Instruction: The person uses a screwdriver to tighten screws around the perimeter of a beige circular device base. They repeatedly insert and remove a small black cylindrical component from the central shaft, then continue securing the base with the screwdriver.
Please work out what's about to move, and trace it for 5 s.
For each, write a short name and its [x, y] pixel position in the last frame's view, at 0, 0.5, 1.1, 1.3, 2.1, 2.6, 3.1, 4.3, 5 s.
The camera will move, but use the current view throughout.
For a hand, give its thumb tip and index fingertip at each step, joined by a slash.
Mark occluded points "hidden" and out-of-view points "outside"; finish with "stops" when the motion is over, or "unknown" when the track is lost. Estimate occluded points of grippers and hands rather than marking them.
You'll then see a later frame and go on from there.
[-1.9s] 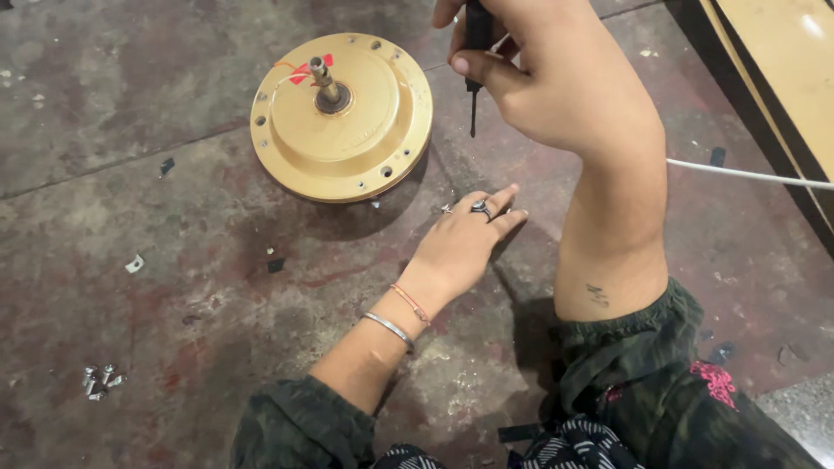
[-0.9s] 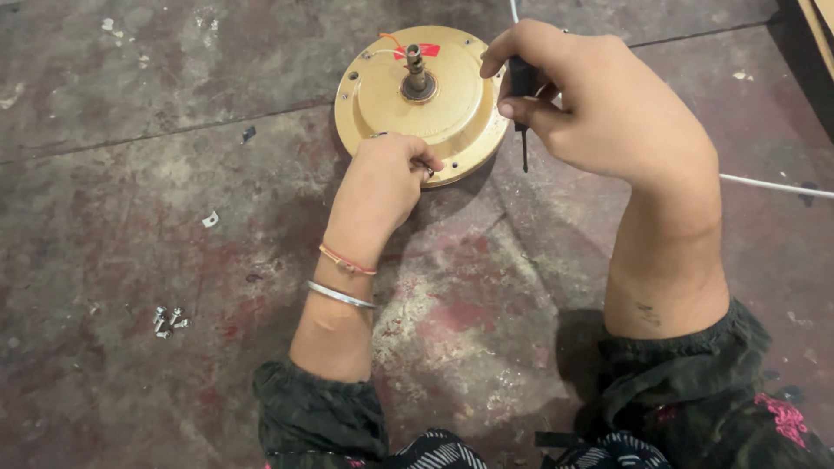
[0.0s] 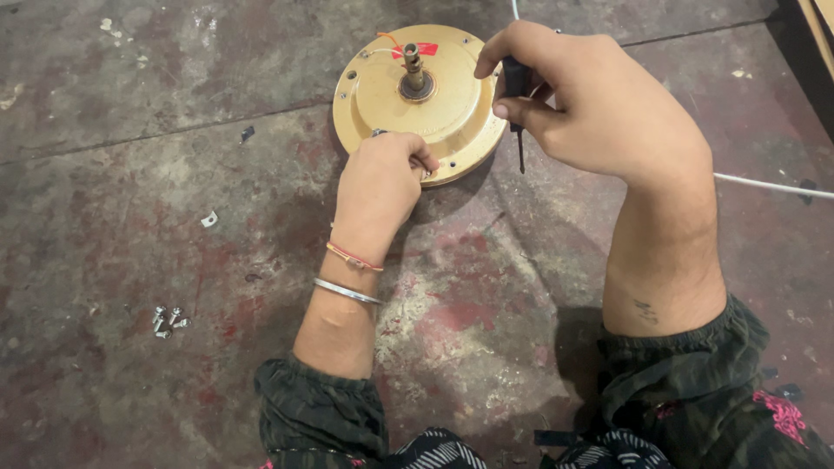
black-handled screwdriver: [516, 108] [510, 100] [495, 77] [486, 81] [469, 75] [466, 79] [454, 94] [456, 96] [459, 88]
round beige fan motor base: [421, 104] [421, 104] [417, 79] [417, 78] [423, 94] [426, 93] [427, 95] [418, 98] [418, 98]
small silver screw: [429, 171] [448, 150] stops
left hand: [420, 162]/[429, 162] [433, 165]/[424, 148] [459, 144]/[419, 121] [459, 145]/[427, 131] [463, 169]/[428, 150] [465, 168]/[432, 149] [467, 169]/[437, 150] [457, 106]/[441, 79] [453, 110]/[427, 53]
right hand: [502, 103]/[486, 62] [493, 102]/[488, 57] [513, 47]/[540, 27] [505, 53]/[526, 46] [481, 53]/[494, 7] [471, 63]/[483, 6] [442, 71]/[457, 36] [436, 58]/[441, 40] [441, 72]/[457, 39]

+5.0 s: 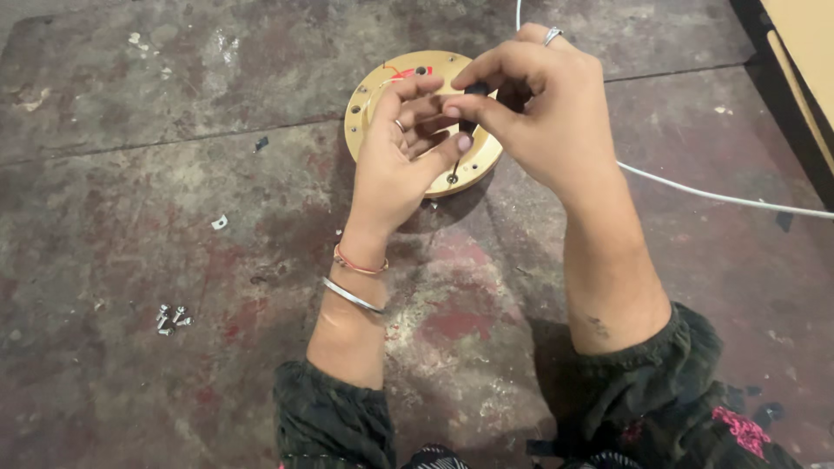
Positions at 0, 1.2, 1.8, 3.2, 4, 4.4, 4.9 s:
black-handled screwdriver: [469, 120] [463, 117] [466, 116] [443, 125] [451, 118] [459, 122] [457, 123]
left hand: [462, 140]/[438, 85] [457, 140]/[463, 117] [463, 154]/[443, 116] [467, 163]/[445, 127] [458, 156]/[455, 116] [479, 164]/[454, 130] [472, 157]/[456, 134]
right hand: [452, 104]/[468, 75] [474, 126]/[453, 100] [460, 159]/[450, 122] [455, 176]/[462, 162] [457, 176]/[461, 162] [470, 171]/[468, 161] [463, 176]/[471, 166]

